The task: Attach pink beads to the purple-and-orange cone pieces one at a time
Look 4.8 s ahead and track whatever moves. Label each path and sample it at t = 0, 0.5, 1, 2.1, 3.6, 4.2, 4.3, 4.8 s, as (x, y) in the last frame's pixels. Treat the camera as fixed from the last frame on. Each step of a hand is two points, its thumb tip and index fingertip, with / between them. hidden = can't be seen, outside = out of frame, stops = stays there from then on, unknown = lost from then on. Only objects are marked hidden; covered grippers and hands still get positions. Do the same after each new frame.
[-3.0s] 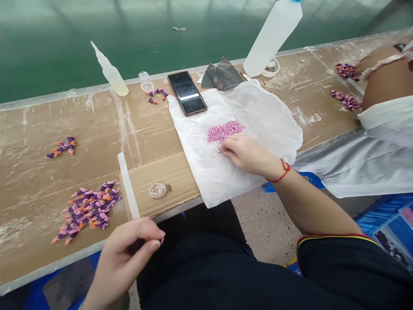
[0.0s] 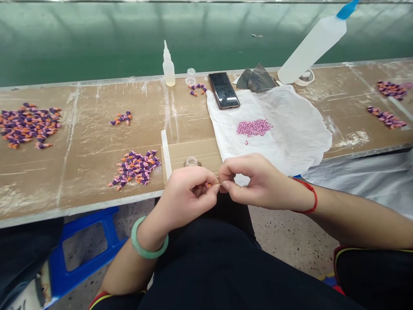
purple-and-orange cone piece: (207, 186) (171, 182) (175, 184) (198, 188) hidden hidden hidden hidden
purple-and-orange cone piece: hidden hidden hidden hidden (109, 123) (107, 120) (113, 125) (154, 155)
tiny pink bead: (220, 183) hidden hidden (203, 187) hidden hidden hidden hidden
left hand: (214, 185)/(213, 196) (176, 183)/(173, 184) (183, 188)/(178, 186) (200, 193)/(195, 189) (109, 129)/(111, 129) (110, 126)/(111, 127) unknown
right hand: (226, 183)/(230, 191) (205, 164)/(209, 168) (197, 158)/(203, 160) (209, 187)/(212, 193) (235, 137)/(232, 146) (277, 124)/(271, 130) (276, 129)/(271, 133) (255, 141)/(252, 145)

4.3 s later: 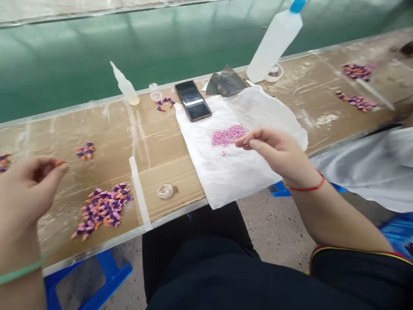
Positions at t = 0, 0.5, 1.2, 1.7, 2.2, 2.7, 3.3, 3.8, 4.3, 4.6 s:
purple-and-orange cone piece: (68, 167) (113, 200) (135, 219) (185, 223) (205, 189) (202, 194) (199, 201) (196, 208) (173, 211) (142, 222)
tiny pink bead: hidden hidden hidden (221, 156) (218, 183) (216, 184) (219, 195) (207, 202) (192, 206) hidden
right hand: (245, 143)/(242, 147) (231, 154)/(228, 158) (224, 153)/(225, 158) (222, 155)/(225, 160) (220, 178)/(223, 185) (222, 182)/(223, 190) (219, 196)/(231, 209) (213, 200)/(218, 213) (198, 202)/(201, 214) (179, 190)/(186, 196)

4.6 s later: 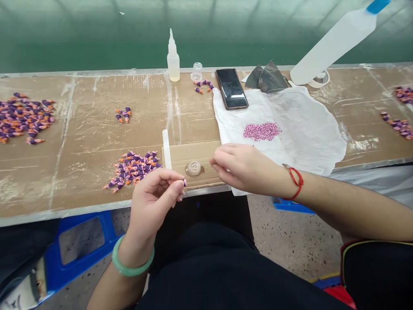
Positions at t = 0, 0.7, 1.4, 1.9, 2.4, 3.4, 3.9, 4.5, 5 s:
purple-and-orange cone piece: (183, 183) (177, 189) (187, 193) (191, 195) (193, 196) hidden hidden hidden hidden
purple-and-orange cone piece: hidden hidden hidden hidden hidden (119, 120) (141, 144) (186, 197) (242, 188)
left hand: (185, 180)/(184, 183) (183, 189)/(178, 191) (189, 199)/(183, 196) (192, 203)/(185, 199) (197, 206)/(193, 205) (115, 123)/(122, 124) unknown
right hand: (216, 165)/(220, 172) (202, 163)/(207, 170) (195, 194)/(202, 200) (200, 193)/(206, 205) (206, 195)/(209, 210) (267, 150)/(260, 154) (270, 150)/(266, 153) (254, 146)/(254, 152) (251, 165)/(256, 173)

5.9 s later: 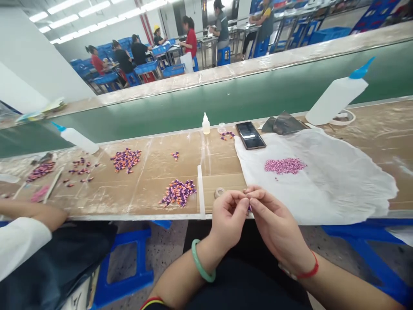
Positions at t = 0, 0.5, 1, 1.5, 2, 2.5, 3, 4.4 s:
purple-and-orange cone piece: (249, 208) (236, 221) (239, 225) (212, 211) (209, 207) (209, 205) (213, 209) (218, 209)
tiny pink bead: (254, 203) (249, 209) (243, 216) (233, 208) (225, 202) (218, 196) (218, 209) (221, 209)
left hand: (251, 199)/(247, 206) (240, 208)/(233, 219) (242, 213)/(234, 220) (218, 213)/(212, 212) (214, 209)/(209, 209) (213, 206)/(208, 205) (215, 212)/(210, 210) (221, 212)/(217, 210)
right hand: (250, 200)/(249, 204) (244, 210)/(243, 216) (246, 216)/(252, 227) (231, 190)/(235, 195) (226, 191)/(230, 194) (220, 197)/(228, 202) (221, 208)/(226, 214) (225, 208)/(230, 215)

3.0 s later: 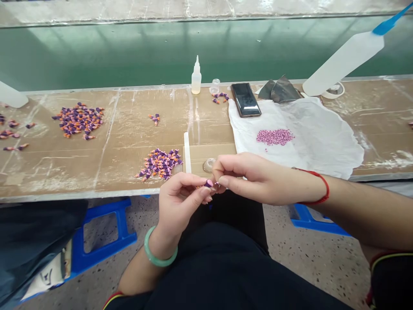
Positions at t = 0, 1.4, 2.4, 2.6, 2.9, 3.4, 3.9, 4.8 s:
purple-and-orange cone piece: hidden hidden (155, 121) (154, 122) (157, 121) (180, 154) (220, 179) (249, 169)
tiny pink bead: hidden hidden hidden hidden hidden hidden (266, 149) (262, 166)
left hand: (212, 187)/(206, 185) (220, 187)/(214, 185) (153, 122)/(158, 126) (153, 123)/(158, 128) (160, 123)/(161, 124) (188, 160)/(185, 160) (227, 179)/(225, 186) (260, 169)/(260, 177)
right hand: (219, 182)/(226, 189) (224, 182)/(231, 191) (276, 144)/(274, 149) (279, 143)/(276, 148) (292, 141)/(289, 143) (273, 150)/(271, 152) (270, 150)/(271, 154) (267, 167)/(267, 175)

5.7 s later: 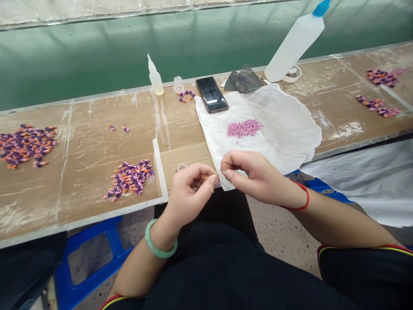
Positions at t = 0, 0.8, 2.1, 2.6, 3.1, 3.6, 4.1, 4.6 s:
purple-and-orange cone piece: (215, 183) (173, 195) (171, 191) (169, 192) (170, 186) hidden hidden hidden
purple-and-orange cone piece: (127, 129) (127, 129) (127, 129) (127, 129) (127, 129) (127, 129) (122, 129) (148, 189)
tiny pink bead: (223, 173) hidden (177, 189) (174, 191) (174, 183) hidden hidden hidden
left hand: (214, 177)/(215, 184) (180, 195)/(179, 200) (175, 195)/(170, 193) (172, 196)/(166, 196) (175, 188)/(169, 187) (122, 150)/(123, 150) (130, 128)/(128, 132) (145, 188)/(141, 186)
right hand: (227, 173)/(230, 179) (187, 166)/(191, 166) (177, 190)/(183, 194) (181, 190)/(185, 201) (189, 166)/(187, 174) (231, 138)/(230, 144) (254, 133)/(252, 135) (243, 143)/(244, 147)

